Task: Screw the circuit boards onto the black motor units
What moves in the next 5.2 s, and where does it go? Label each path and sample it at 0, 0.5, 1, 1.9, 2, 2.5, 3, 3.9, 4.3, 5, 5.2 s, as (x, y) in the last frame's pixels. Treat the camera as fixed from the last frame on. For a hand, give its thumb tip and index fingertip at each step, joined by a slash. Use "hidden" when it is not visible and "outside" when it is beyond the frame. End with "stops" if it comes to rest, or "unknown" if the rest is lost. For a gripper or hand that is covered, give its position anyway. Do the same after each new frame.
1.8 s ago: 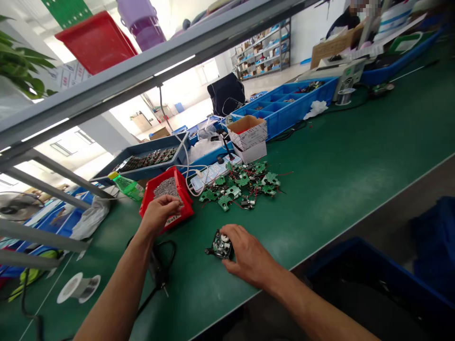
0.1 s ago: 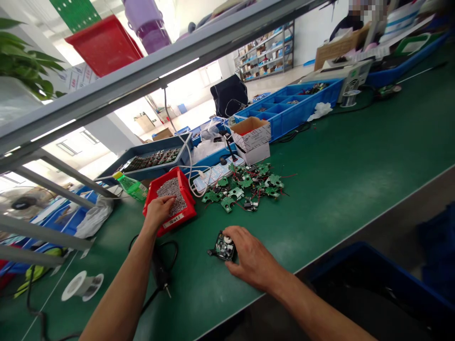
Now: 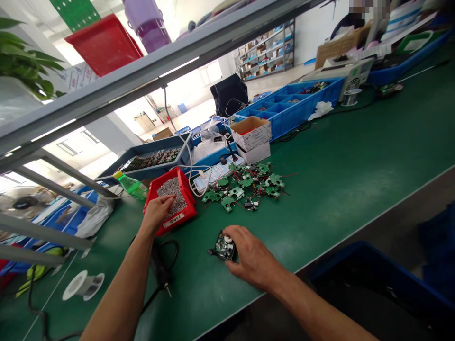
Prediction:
black electric screwdriver: (159, 266) (159, 266) (159, 266) (159, 266) (159, 266) (153, 262) (150, 207) (180, 208) (178, 209) stops
left hand: (174, 198)/(175, 197) (220, 239)/(219, 238) (223, 245)/(221, 244) (212, 247)/(224, 251) (202, 236)/(211, 230) (156, 240)/(144, 242) (153, 209)/(162, 196) (164, 229)/(201, 206) (163, 228)/(199, 207) (158, 225)/(196, 206) (158, 226)/(197, 207)

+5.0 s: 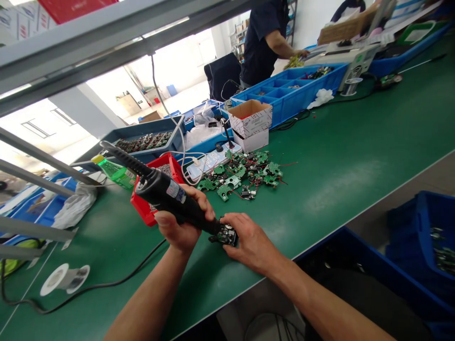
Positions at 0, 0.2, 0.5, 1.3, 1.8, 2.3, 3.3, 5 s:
black electric screwdriver: (171, 198) (171, 199) (172, 200) (170, 199) (175, 199) (185, 200) (185, 193) hidden
left hand: (150, 217)/(194, 195) (150, 219)/(196, 196) (154, 224)/(197, 198) (152, 224)/(199, 196) (158, 223)/(204, 196) (181, 229)/(213, 202) (180, 212)/(210, 194) unknown

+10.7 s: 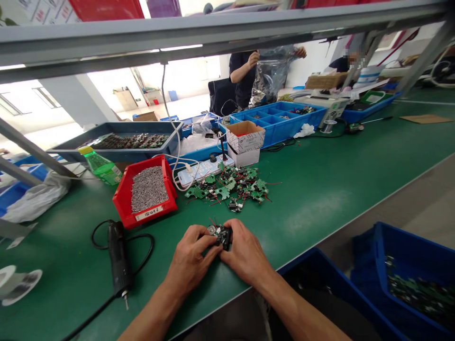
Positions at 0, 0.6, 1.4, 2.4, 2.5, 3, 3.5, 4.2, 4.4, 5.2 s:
black motor unit: (224, 240) (220, 239) (215, 243) stops
green circuit board with red wire: (219, 234) (218, 234) (213, 240) stops
left hand: (218, 244)/(218, 243) (218, 250)/(219, 243) (195, 249)/(197, 242) (159, 188)/(158, 187) (159, 187)/(158, 187) (158, 185)/(158, 186) (161, 186)/(157, 184) (203, 233)/(201, 236) (206, 235)/(203, 239) (208, 237)/(204, 238)
right hand: (226, 249)/(224, 231) (219, 248)/(223, 228) (217, 254)/(211, 244) (216, 256)/(209, 242) (216, 255)/(209, 243) (215, 253)/(208, 242) (214, 253)/(208, 242) (215, 251)/(208, 231) stops

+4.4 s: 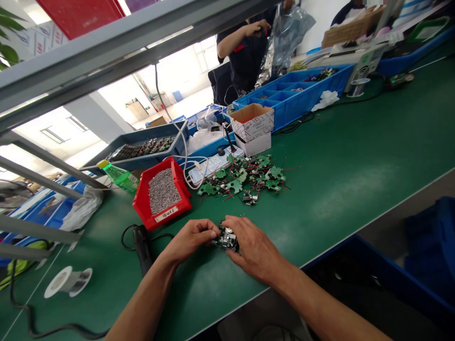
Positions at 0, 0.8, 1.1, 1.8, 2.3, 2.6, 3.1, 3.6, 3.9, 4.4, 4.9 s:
left hand: (219, 234)/(218, 237) (222, 235)/(218, 236) (193, 206)/(189, 207) (171, 191)/(171, 192) (223, 235)/(219, 236) (225, 237)/(221, 238) (225, 239)/(222, 238) (177, 188)/(174, 192) (174, 198)/(174, 198) (170, 193)/(169, 193) (197, 211)/(195, 210)

